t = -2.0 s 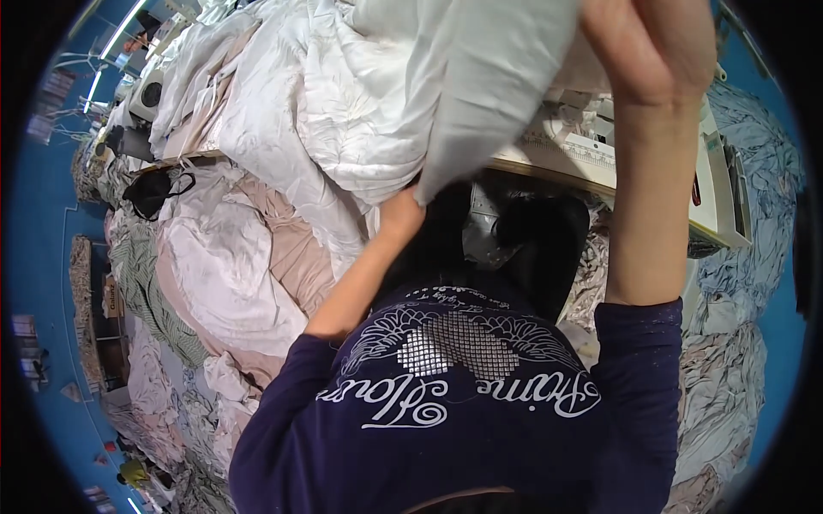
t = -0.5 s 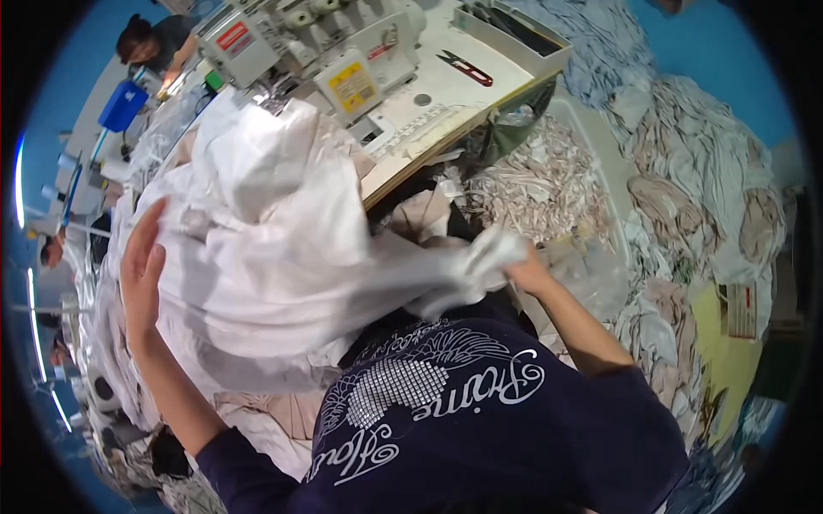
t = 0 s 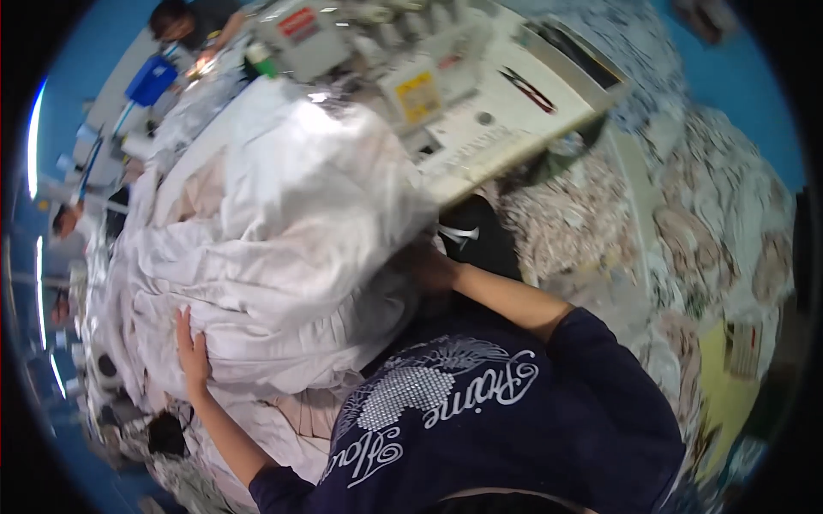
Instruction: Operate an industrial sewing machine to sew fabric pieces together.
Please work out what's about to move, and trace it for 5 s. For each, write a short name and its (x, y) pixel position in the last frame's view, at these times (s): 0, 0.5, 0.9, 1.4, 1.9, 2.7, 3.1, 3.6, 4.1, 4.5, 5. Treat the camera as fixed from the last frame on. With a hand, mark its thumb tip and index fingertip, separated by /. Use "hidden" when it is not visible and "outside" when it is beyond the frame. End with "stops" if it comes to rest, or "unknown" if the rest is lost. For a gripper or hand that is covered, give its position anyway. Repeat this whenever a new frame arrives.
white and pink fabric cover: (289, 244) (272, 248) (265, 242) (260, 225) (248, 219) (233, 205) (275, 221) (274, 210) (257, 213) (279, 217) (240, 214)
left hand: (198, 336)/(190, 310) (282, 329)/(252, 298) (240, 357)/(237, 362) (180, 369)/(194, 378) (119, 311)/(129, 318) (113, 189)/(116, 174) (182, 248)/(175, 234) (226, 232)/(194, 208) (143, 208)/(136, 189) (269, 284)/(240, 252) (107, 210)/(101, 187)
right hand: (412, 285)/(397, 257) (387, 162)/(390, 156) (366, 152)/(370, 164) (366, 154)/(373, 166) (365, 159)/(375, 168) (366, 159)/(374, 167) (369, 154)/(374, 162) stops

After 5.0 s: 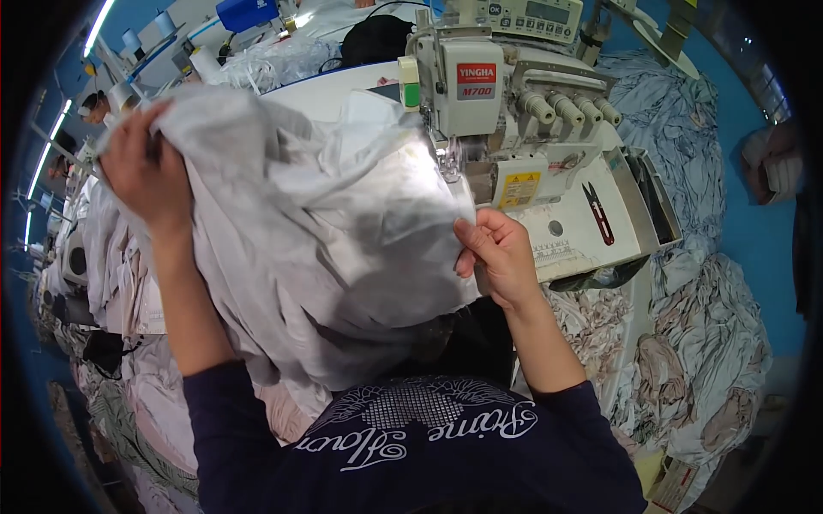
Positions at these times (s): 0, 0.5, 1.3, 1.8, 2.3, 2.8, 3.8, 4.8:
white and pink fabric cover: (315, 225) (315, 213) (315, 214) (303, 199) (317, 217) (323, 202) (310, 191) (318, 187)
left hand: (159, 131)/(164, 103) (317, 323)/(311, 276) (164, 159)/(164, 153) (120, 48)/(128, 36) (289, 277)/(283, 265) (213, 134)/(214, 111) (187, 10)/outside (310, 238)/(305, 213)

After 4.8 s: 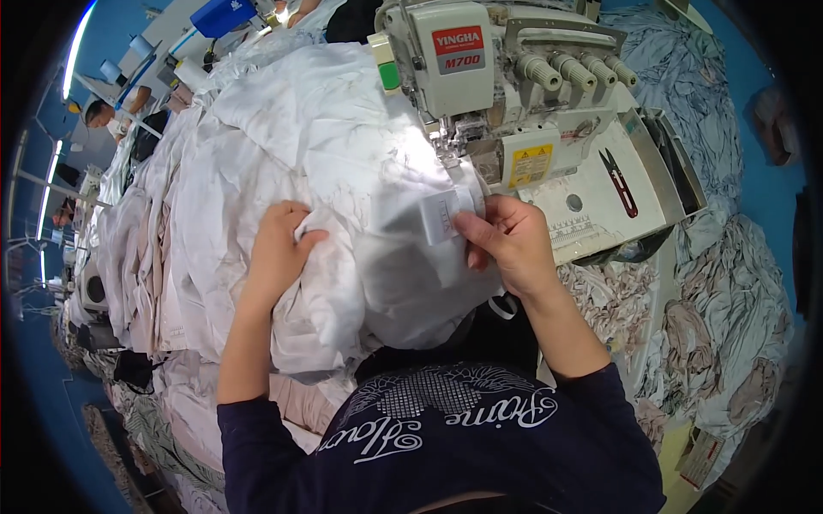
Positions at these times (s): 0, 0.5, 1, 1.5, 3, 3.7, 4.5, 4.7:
white and pink fabric cover: (315, 186) (308, 191) (289, 177) (267, 185) (264, 178) (232, 205) (219, 221) (208, 221)
red and black thread snips: (619, 182) (619, 182) (619, 182) (619, 182) (619, 182) (619, 178) (449, 169) (444, 135)
left hand: (316, 236)/(308, 212) (231, 151)/(232, 136) (228, 97)/(225, 81) (446, 237)/(476, 202) (409, 208)/(439, 178) (349, 168)/(363, 146) (340, 184)/(344, 148) (338, 177)/(348, 142)
right hand: (460, 220)/(461, 225) (465, 217)/(463, 220) (462, 214)/(464, 218) (482, 253)/(486, 239) (462, 208)/(473, 172) (627, 185)/(638, 170) (483, 187)/(474, 154) (455, 171)/(449, 145)

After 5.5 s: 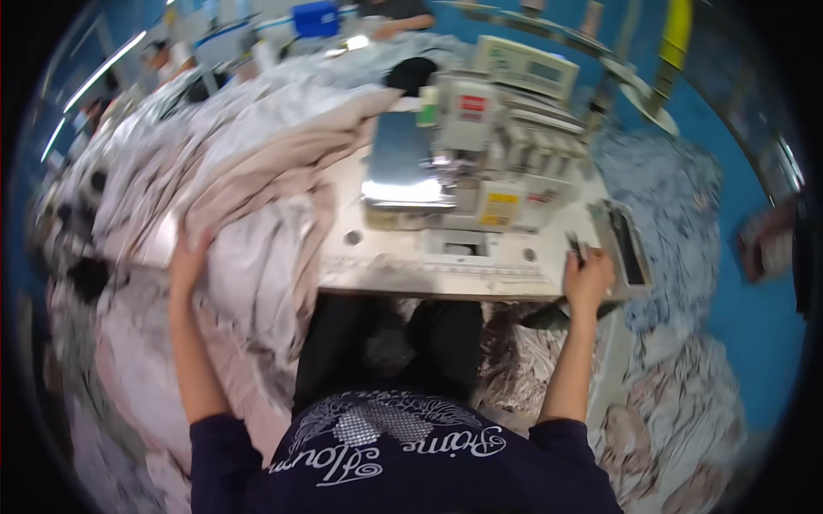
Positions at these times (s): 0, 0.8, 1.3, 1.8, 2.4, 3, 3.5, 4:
white and pink fabric cover: (244, 180) (131, 376) hidden outside stops
white and pink fabric cover: hidden (216, 441) (216, 441) (277, 348) (273, 343) (264, 382) (173, 391) (237, 396)
right hand: (571, 252)/(583, 241) (339, 263)/(337, 252) (295, 299)/(292, 290) (366, 334)/(363, 329) (332, 352)/(325, 344) (264, 385)/(255, 377) (246, 322)/(239, 307) (342, 323)/(339, 313)

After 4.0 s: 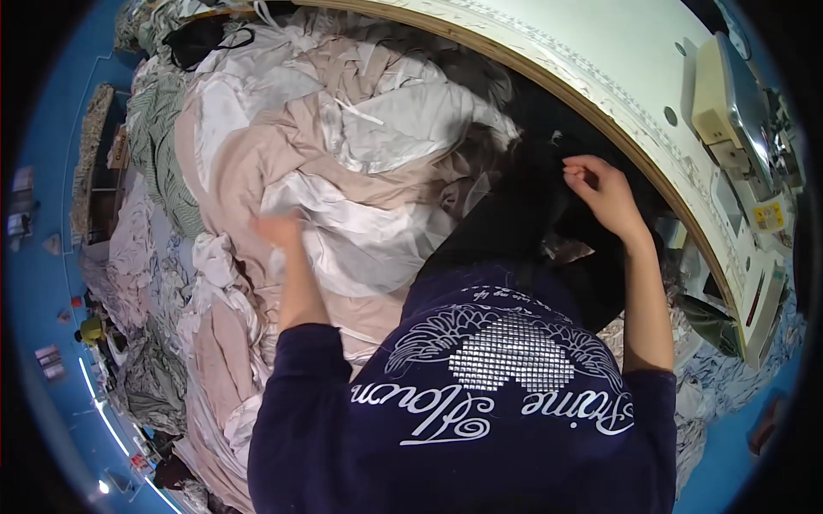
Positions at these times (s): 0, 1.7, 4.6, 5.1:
white and pink fabric cover: (354, 193) (390, 102) (269, 122) hidden

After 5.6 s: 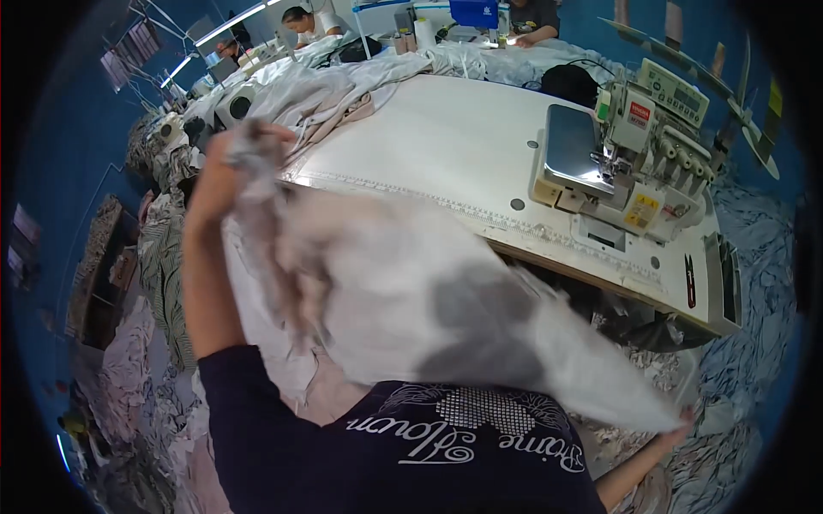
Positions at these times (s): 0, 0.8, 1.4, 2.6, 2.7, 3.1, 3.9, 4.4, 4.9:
white and pink fabric cover: (424, 302) (392, 228) (453, 314) (441, 255) (409, 240) (515, 192) (508, 191) (519, 207) (520, 207)
left hand: (254, 132)/(275, 133) outside (493, 263)/(491, 253) (240, 175)/(245, 169) (239, 123)/(239, 118) (495, 104)/(502, 70) (580, 169)/(578, 173) (583, 179)/(585, 175) (584, 173)/(588, 172)
right hand: (673, 415)/(684, 411) (500, 301)/(519, 273) (601, 321)/(597, 316) (622, 312)/(615, 310) (589, 293)/(583, 291) (591, 190)/(590, 178) (637, 248)/(635, 234) (598, 192)/(603, 195) (608, 183)/(611, 193)

